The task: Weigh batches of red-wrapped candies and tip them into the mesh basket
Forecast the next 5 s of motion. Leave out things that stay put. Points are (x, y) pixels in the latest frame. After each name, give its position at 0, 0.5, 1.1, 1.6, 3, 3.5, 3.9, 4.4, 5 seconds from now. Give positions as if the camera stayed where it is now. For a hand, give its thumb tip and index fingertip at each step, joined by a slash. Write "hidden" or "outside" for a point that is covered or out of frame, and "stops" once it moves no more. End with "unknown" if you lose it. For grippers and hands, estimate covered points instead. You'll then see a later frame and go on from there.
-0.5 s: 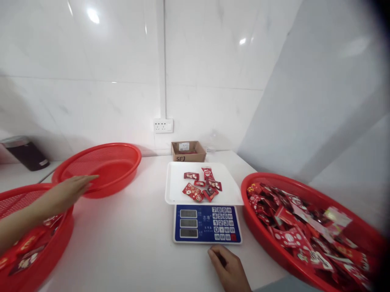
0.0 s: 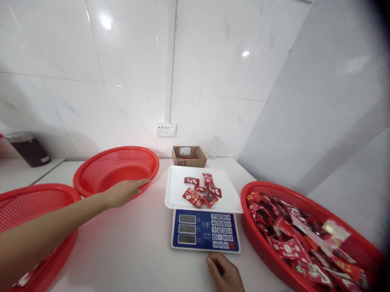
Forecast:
red mesh basket: (124, 167) (136, 166) stops
handful of red and gold candies: (193, 197) (193, 197) (196, 196) (194, 187) hidden (141, 171) stops
handful of red-wrapped candies: (205, 187) (205, 187) (205, 187) (205, 187) (205, 187) (210, 189) (210, 182) (184, 171) (166, 173)

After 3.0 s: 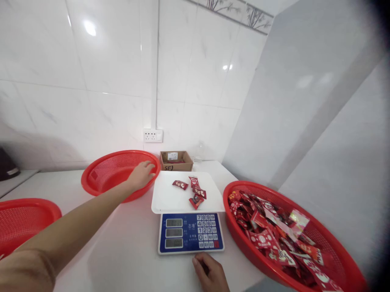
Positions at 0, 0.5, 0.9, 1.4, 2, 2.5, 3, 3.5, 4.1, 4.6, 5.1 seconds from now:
handful of red-wrapped candies: (192, 191) (196, 192) (196, 186) (170, 177) (153, 179) (140, 181) stops
dark red candy with white lettering: (200, 193) (200, 193) (200, 193) (200, 193) (200, 193) (208, 204) hidden hidden hidden hidden hidden
left hand: (154, 173)/(155, 168) (198, 192)/(200, 179) (202, 197)/(200, 193) (170, 179)/(173, 178) (161, 175)/(159, 172) (213, 202)/(213, 197) unknown
right hand: (194, 257)/(194, 269) (194, 257)/(194, 268) (195, 256)/(194, 268) (195, 257)/(194, 268) (194, 257)/(194, 268) (195, 257)/(194, 267) (194, 259)/(194, 268) (219, 260)/(213, 261) (255, 238)/(250, 212) (254, 228)/(255, 219) (267, 219)/(258, 207)

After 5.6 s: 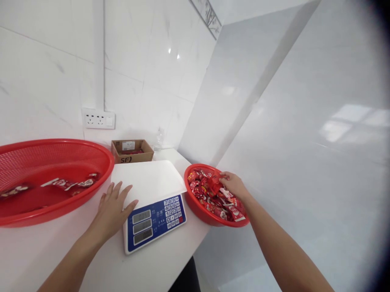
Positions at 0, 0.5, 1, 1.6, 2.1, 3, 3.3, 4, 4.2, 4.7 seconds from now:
red and yellow snack packet: (213, 186) (164, 190) stops
red candy with white dots: hidden (173, 171) (169, 173) (165, 174) (164, 174) (161, 174) (165, 175) stops
red snack packets: hidden hidden hidden hidden hidden hidden hidden hidden (201, 180) (198, 172)
left hand: (133, 199)/(129, 187) (137, 202)/(135, 188) (137, 200)/(137, 186) (137, 201)/(136, 187) (136, 202)/(137, 187) (144, 206)/(146, 195) (141, 202)/(144, 193) stops
right hand: (220, 180)/(218, 177) (172, 173)/(169, 169) (158, 168)/(158, 161) (162, 173)/(164, 165) (149, 188)/(147, 179) (166, 177)/(161, 173) (182, 174)/(176, 169) (205, 189)/(198, 182) (200, 187)/(197, 180) (195, 171)/(193, 169)

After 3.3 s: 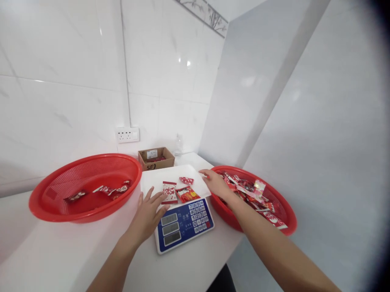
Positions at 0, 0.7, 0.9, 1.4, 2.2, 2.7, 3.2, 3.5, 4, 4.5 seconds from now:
red snack packets: hidden hidden (223, 184) (219, 174) (176, 200) (183, 184) (182, 185) (195, 183) stops
left hand: (167, 205)/(169, 196) (167, 205)/(169, 197) (167, 205)/(169, 197) (167, 205)/(169, 198) (176, 209)/(171, 192) (166, 198)/(162, 187) (165, 198)/(161, 186) (166, 198)/(162, 187) (165, 199)/(162, 186) (150, 193)/(147, 182)
right hand: (204, 177)/(197, 172) (230, 192)/(222, 185) (225, 190)/(221, 183) (217, 173)/(215, 172) (177, 203)/(177, 205) (189, 177)/(190, 171) (189, 190)/(188, 180) (177, 197)/(175, 188) (165, 203)/(163, 194) (210, 241)/(209, 249)

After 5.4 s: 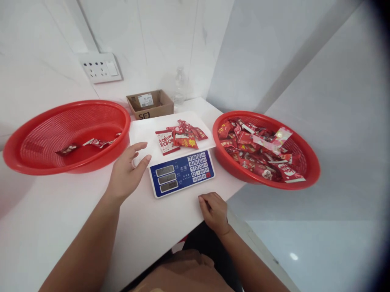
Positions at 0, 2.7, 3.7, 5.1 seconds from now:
white and red snack packet: (167, 141) (167, 141) (167, 145) (89, 155)
right hand: (202, 198)/(198, 201) (183, 200)/(178, 199) stops

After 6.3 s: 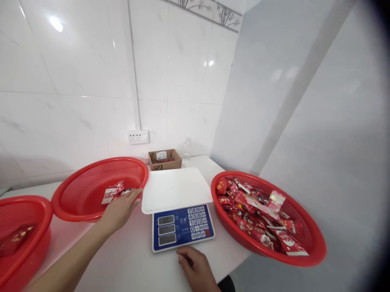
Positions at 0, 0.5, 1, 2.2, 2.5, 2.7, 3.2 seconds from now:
handful of small red candies: hidden hidden (240, 209) (168, 195) (167, 195) (166, 196) (175, 192)
left hand: (134, 196)/(139, 186) (148, 209)/(150, 198) (150, 215)/(151, 206) stops
right hand: (181, 255)/(175, 256) (232, 212)/(226, 203) (244, 217)/(235, 209) (187, 177)/(186, 173) (172, 193)/(172, 184) (171, 200)/(166, 192) (175, 187)/(174, 184)

